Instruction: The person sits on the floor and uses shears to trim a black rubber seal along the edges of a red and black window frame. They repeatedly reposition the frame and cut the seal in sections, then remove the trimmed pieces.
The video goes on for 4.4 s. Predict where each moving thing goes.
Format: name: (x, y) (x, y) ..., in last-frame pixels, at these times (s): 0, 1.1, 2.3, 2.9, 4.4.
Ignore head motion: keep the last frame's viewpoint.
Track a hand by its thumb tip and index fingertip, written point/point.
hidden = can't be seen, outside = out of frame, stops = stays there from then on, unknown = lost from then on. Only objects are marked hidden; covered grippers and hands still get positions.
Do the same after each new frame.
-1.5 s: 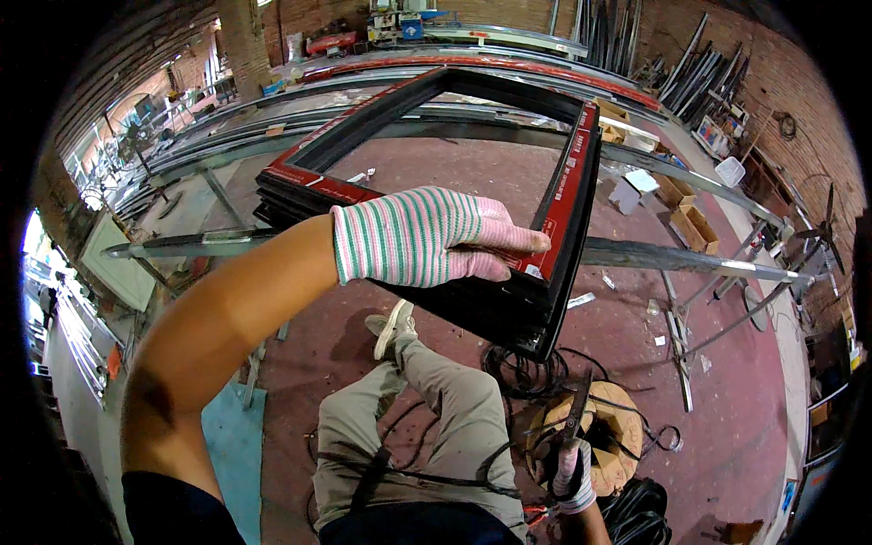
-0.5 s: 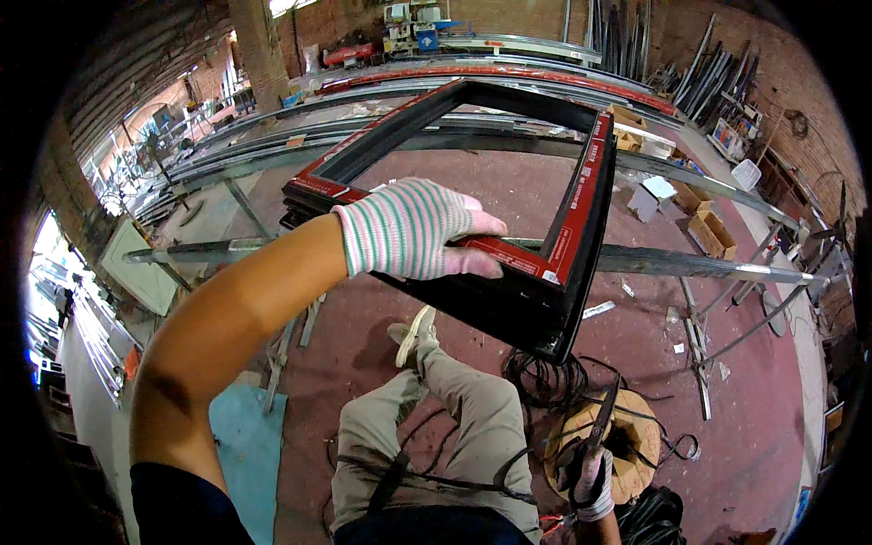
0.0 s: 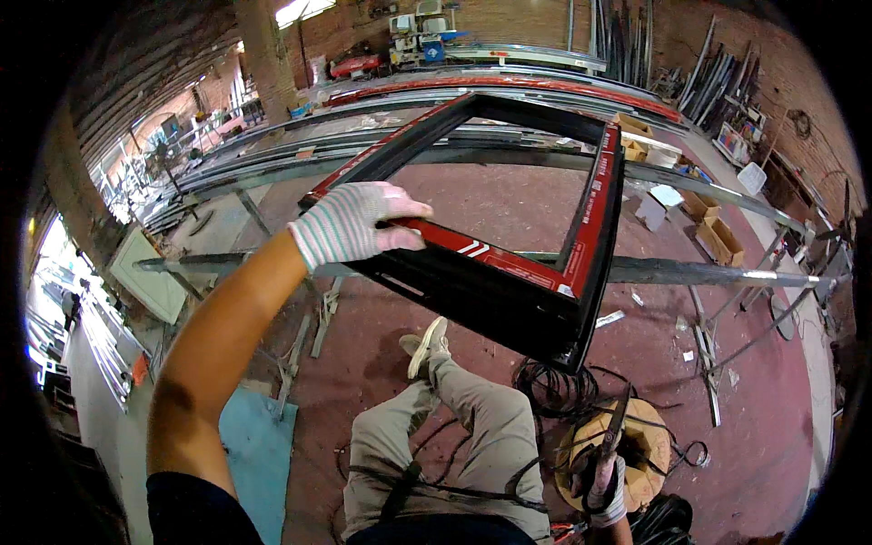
red and black window frame: (485, 195) (460, 196) (456, 200) (442, 206) (442, 206)
black metal shears: (612, 436) (663, 349) (551, 220) (488, 477) (740, 341)
black rubber seal strip: (456, 490) (456, 490) (456, 490) (457, 498) (367, 424)
left hand: (412, 246)/(423, 212) (349, 250)/(365, 269) (330, 332)/(309, 272) (403, 500)/(413, 492) (156, 449)/(156, 438)
right hand: (603, 451)/(584, 465) (621, 374)/(628, 385) (573, 241)/(589, 232) (474, 490)/(495, 470) (724, 332)/(717, 336)

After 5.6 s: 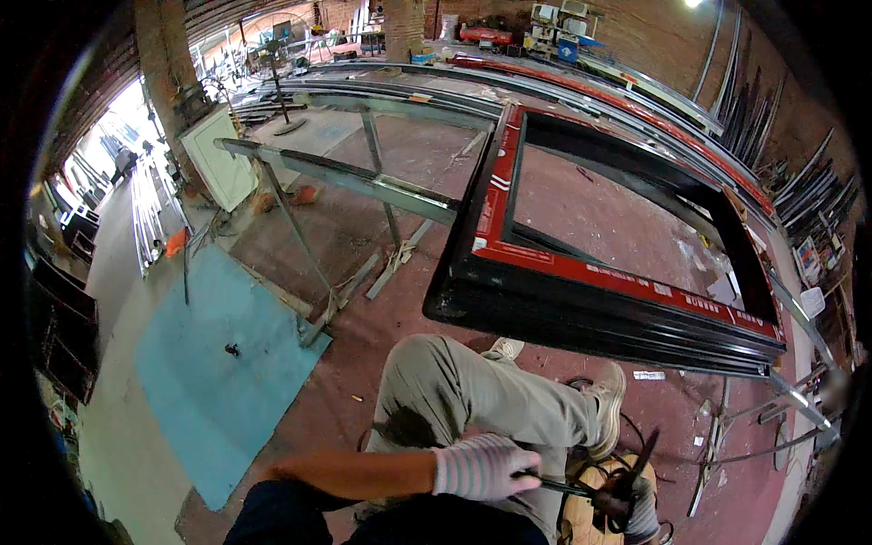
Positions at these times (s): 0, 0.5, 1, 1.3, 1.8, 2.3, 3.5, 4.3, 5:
black metal shears: (632, 474) (660, 484) (628, 477) (603, 470) (549, 452) (536, 472) (511, 506) (506, 510) (517, 517)
black rubber seal strip: (556, 485) (472, 463) (483, 443) (512, 435) (471, 452) (458, 453) (468, 441) (460, 450) (460, 453)
left hand: (533, 485)/(531, 475) (364, 429)/(361, 420) (416, 449)/(419, 439) (482, 466)/(480, 458) (432, 450)/(430, 441) (411, 404)/(418, 396) (464, 454)/(466, 453) (463, 459)/(460, 462) (459, 465)/(454, 466)
right hand: (600, 498)/(607, 490) (642, 487)/(650, 489) (590, 469)/(589, 456) (523, 458)/(508, 443) (526, 466)/(538, 450) (523, 487)/(531, 475) (497, 529)/(497, 527) (483, 527)/(500, 531) (504, 544)/(506, 540)

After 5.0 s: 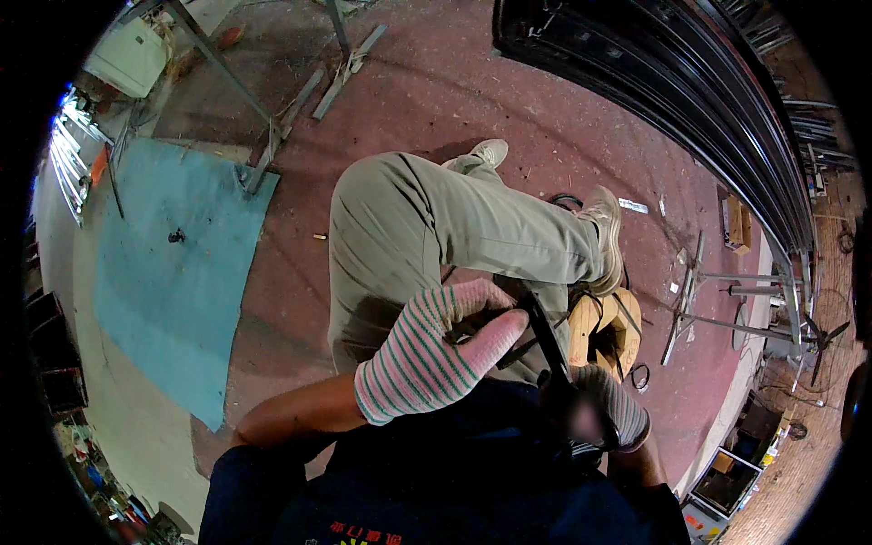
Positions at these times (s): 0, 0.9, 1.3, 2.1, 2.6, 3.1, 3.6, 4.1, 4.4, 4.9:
black metal shears: (560, 375) (556, 375) (560, 371) (597, 347) (580, 365) (572, 379) (569, 377) (569, 381) (568, 377) (559, 383)
black rubber seal strip: (515, 305) (511, 305) (510, 307) (525, 301) (550, 313) (541, 309) (538, 310) (536, 310) (538, 313) (523, 312)
left hand: (518, 325)/(506, 327) (512, 324)/(502, 318) (511, 325)/(507, 322) (521, 319)/(518, 307) (544, 337)/(536, 329) (536, 346)/(543, 326) (535, 327)/(526, 333) (530, 341)/(525, 331) (533, 331)/(527, 322) (525, 325)/(517, 322)
right hand: (551, 413)/(551, 406) (546, 417)/(545, 417) (553, 416)/(553, 413) (575, 364)/(557, 372) (564, 398)/(559, 394) (557, 409)/(557, 403) (541, 407)/(546, 399) (548, 414)/(547, 400) (548, 415)/(548, 407) (555, 418)/(545, 414)

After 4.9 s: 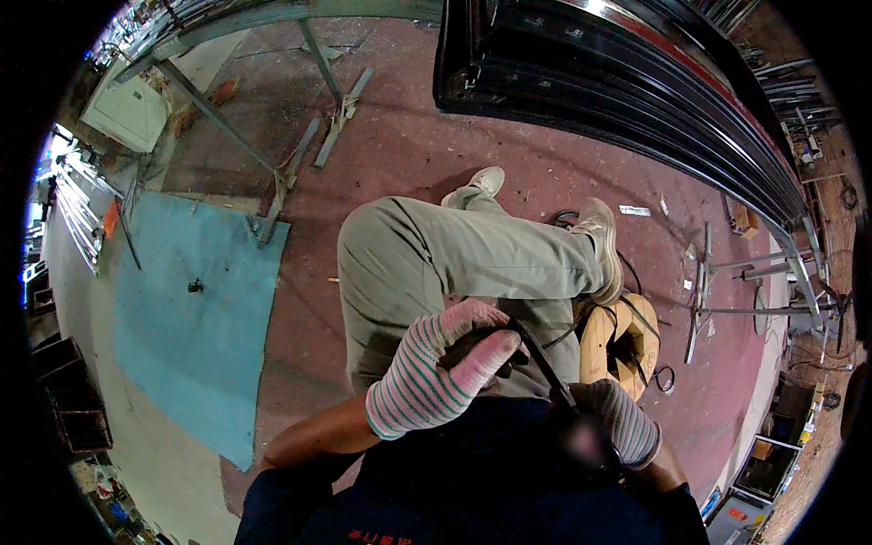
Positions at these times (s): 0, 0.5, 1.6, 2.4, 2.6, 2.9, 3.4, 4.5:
black metal shears: (561, 391) (562, 393) (577, 362) (599, 230) hidden hidden hidden hidden
black rubber seal strip: (508, 327) (510, 328) (505, 310) (479, 296) (484, 284) (518, 254) (565, 265) (706, 249)
left hand: (509, 337)/(505, 336) (513, 340)/(509, 342) (498, 324)/(505, 316) (488, 309)/(492, 298) (484, 298)/(488, 289) (525, 258)/(531, 270) (558, 271)/(558, 248) (415, 80)/(437, 52)
right hand: (561, 424)/(552, 421) (558, 432)/(550, 420) (591, 373)/(559, 380) (587, 239)/(595, 230) (600, 201)/(589, 186) (561, 224)/(557, 213) (567, 290)/(567, 264) (679, 112)/(683, 93)

